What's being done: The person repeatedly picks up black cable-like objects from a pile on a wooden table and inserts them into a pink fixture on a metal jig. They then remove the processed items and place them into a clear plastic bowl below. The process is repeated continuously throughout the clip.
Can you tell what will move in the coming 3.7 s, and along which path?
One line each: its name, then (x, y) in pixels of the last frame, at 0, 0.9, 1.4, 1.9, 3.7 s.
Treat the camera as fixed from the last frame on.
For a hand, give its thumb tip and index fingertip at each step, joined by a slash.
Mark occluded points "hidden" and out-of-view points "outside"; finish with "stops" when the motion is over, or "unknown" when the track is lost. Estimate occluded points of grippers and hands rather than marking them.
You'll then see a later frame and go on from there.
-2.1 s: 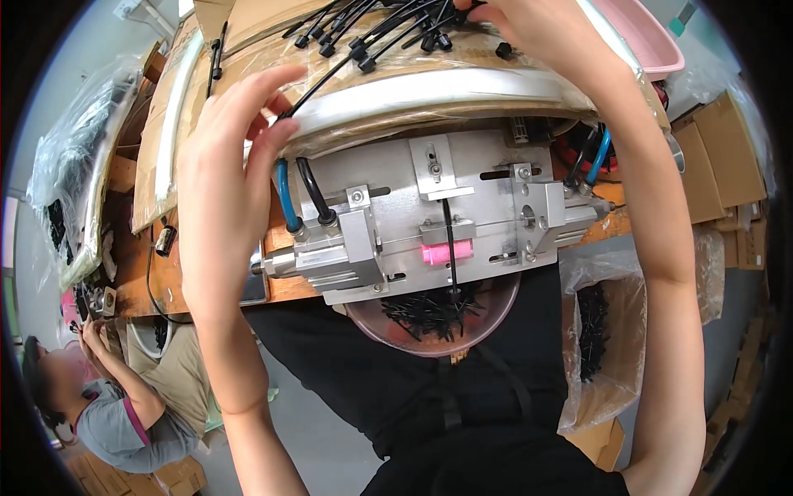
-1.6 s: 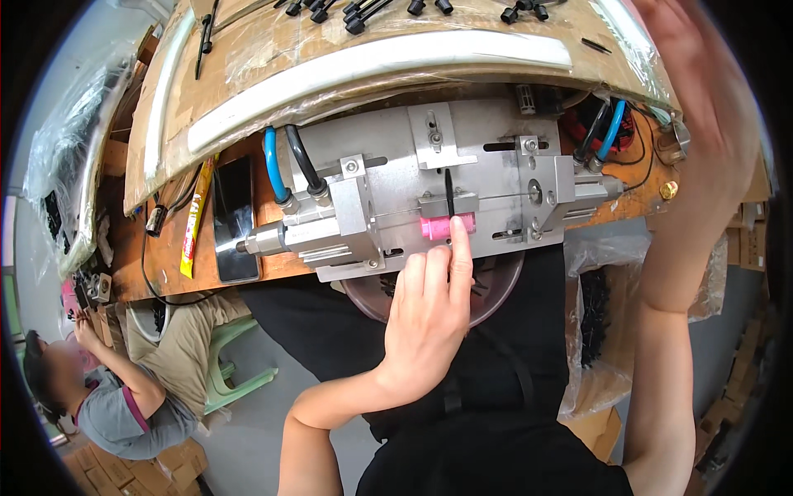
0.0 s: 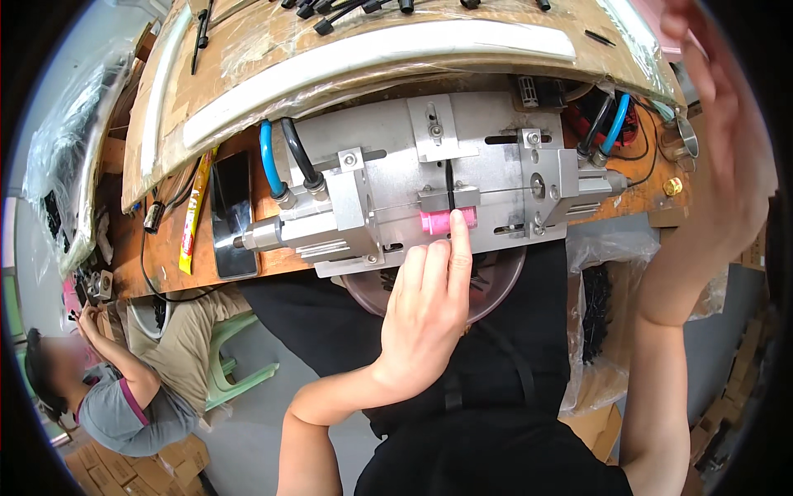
black cable with plug end: hidden (310, 25) (382, 110) (459, 199) hidden
left hand: (440, 280)/(455, 209) (274, 65)/(292, 41) (379, 240)/(393, 147) (446, 280)/(461, 208) (422, 288)/(443, 226)

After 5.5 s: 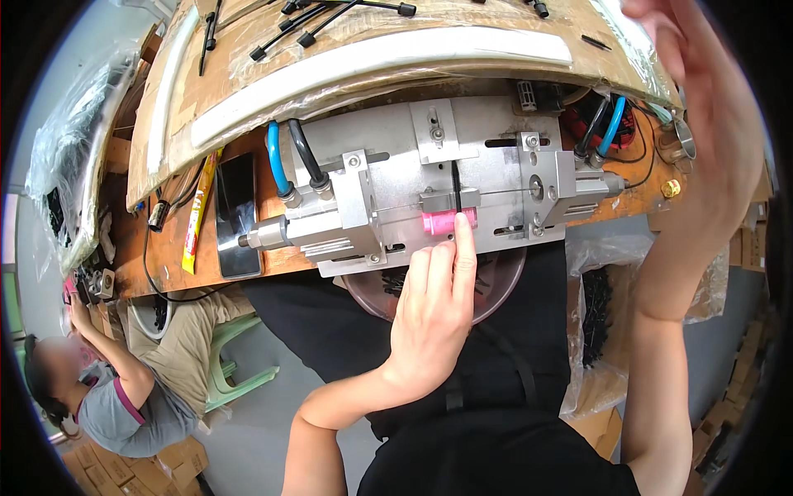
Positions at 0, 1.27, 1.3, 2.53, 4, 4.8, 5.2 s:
black cable with plug end: hidden (344, 15) (334, 38) (428, 258) hidden hidden hidden
black cable with plug end: hidden hidden hidden hidden (314, 27) (332, 45) (456, 210)
left hand: (448, 277)/(460, 214) (329, 122)/(349, 44) (345, 164)/(358, 82) (445, 342)/(442, 280) (441, 284)/(453, 215) (294, 130)/(312, 64) (453, 284)/(462, 222)

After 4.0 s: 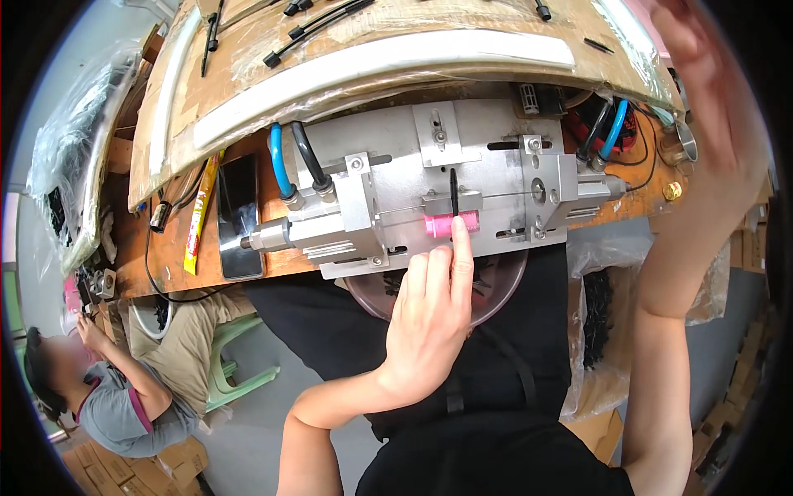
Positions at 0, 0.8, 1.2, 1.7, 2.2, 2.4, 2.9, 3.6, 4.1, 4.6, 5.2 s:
black cable with plug end: (316, 30) (334, 49) (458, 213) (440, 219) hidden hidden hidden hidden hidden hidden hidden
black cable with plug end: hidden hidden hidden (571, 140) (460, 216) (451, 220) hidden hidden hidden hidden hidden
black cable with plug end: hidden hidden hidden hidden (305, 37) (362, 157) (453, 205) hidden hidden hidden hidden
black cable with plug end: hidden hidden hidden hidden hidden hidden hidden (325, 13) (451, 205) hidden hidden
black cable with plug end: hidden hidden hidden hidden hidden hidden hidden hidden (689, 38) (455, 219) hidden
left hand: (443, 286)/(455, 218) (296, 134)/(314, 68) (454, 286)/(463, 225) (342, 84)/(357, 50) (280, 97)/(293, 65) (378, 259)/(375, 185) (443, 282)/(457, 214) (327, 86)/(349, 43) (444, 285)/(456, 215) (412, 303)/(422, 227) (358, 1)/outside

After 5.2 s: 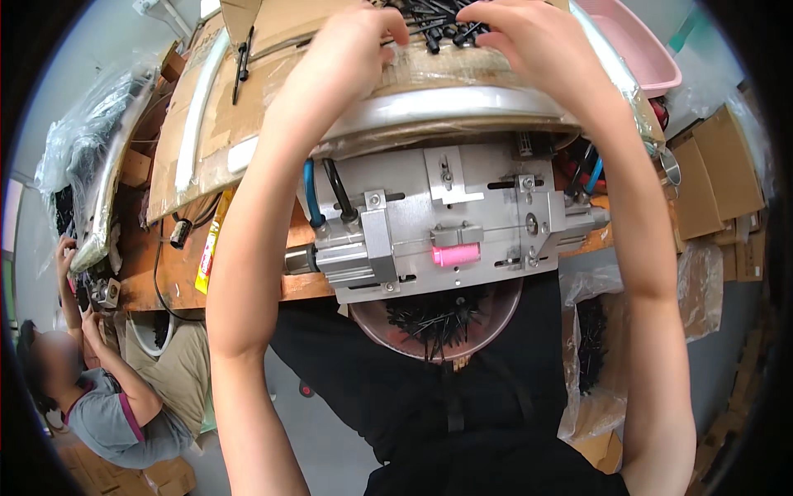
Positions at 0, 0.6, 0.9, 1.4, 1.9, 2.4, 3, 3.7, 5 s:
black cable with plug end: hidden (433, 235) (457, 237) (456, 265) hidden hidden hidden hidden hidden
black cable with plug end: hidden hidden (640, 72) (463, 254) (457, 251) hidden hidden hidden hidden
black cable with plug end: hidden hidden hidden hidden (431, 211) (455, 242) hidden hidden hidden
black cable with plug end: hidden hidden hidden hidden (366, 71) (366, 71) (354, 88) (455, 238) hidden
black cable with plug end: hidden hidden hidden hidden hidden hidden (352, 51) (631, 108) hidden
left hand: (377, 54)/(382, 42) (422, 305)/(433, 247) (448, 308)/(461, 247) (363, 66)/(368, 53) (420, 287)/(437, 222) (452, 304)/(464, 252) (317, 152)/(342, 111) (444, 306)/(457, 249) (443, 310)/(457, 247)
right hand: (481, 38)/(470, 21) (600, 7)/(565, 10) (660, 113)/(635, 81) (462, 313)/(465, 264) (475, 308)/(483, 247) (511, 278)/(520, 227) (393, 31)/(389, 25) (596, 210)/(601, 157) (518, 39)/(496, 38)

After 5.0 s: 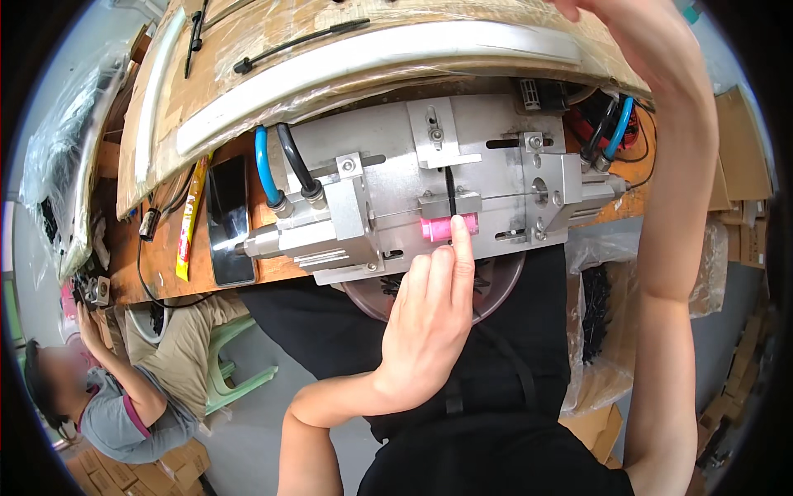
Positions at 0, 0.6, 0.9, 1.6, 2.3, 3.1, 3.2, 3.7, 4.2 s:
black cable with plug end: (301, 41) (292, 31) (368, 106) hidden hidden hidden hidden hidden hidden
black cable with plug end: hidden hidden hidden hidden outside (458, 200) (455, 201) hidden hidden
black cable with plug end: hidden hidden hidden hidden hidden (677, 44) (678, 76) (451, 218) (455, 223)
left hand: (441, 286)/(457, 216) (244, 76)/(265, 58) (367, 243)/(366, 146) (466, 183)/(471, 107) (314, 34)/(329, 15) (444, 285)/(458, 212) (439, 288)/(452, 215) (319, 25)/(325, 19) (322, 39)/(335, 22)
right hand: outside (459, 282)/(458, 237) (458, 289)/(462, 229) (550, 145)/(566, 94) outside (714, 120)/(674, 69) (657, 183)/(650, 116) (451, 282)/(456, 229) outside

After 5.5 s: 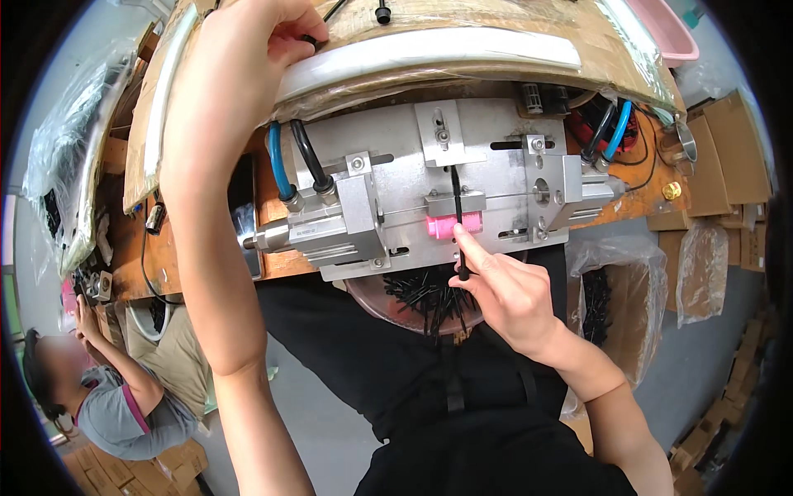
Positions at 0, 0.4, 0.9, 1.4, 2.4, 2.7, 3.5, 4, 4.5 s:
black cable with plug end: (332, 12) (459, 207) (453, 205) (464, 243) hidden hidden hidden hidden hidden
black cable with plug end: hidden hidden hidden hidden hidden hidden (666, 39) (487, 223) (457, 215)
left hand: (294, 47)/(307, 29) (438, 289)/(453, 222) (444, 284)/(456, 215) (431, 288)/(427, 216) outside outside (440, 285)/(454, 219) (425, 295)/(426, 223) (404, 295)/(401, 224)
right hand: (462, 280)/(456, 226) outside outside (476, 287)/(477, 243) outside outside (698, 99)/(670, 57) (479, 287)/(489, 234) (475, 277)/(463, 225)

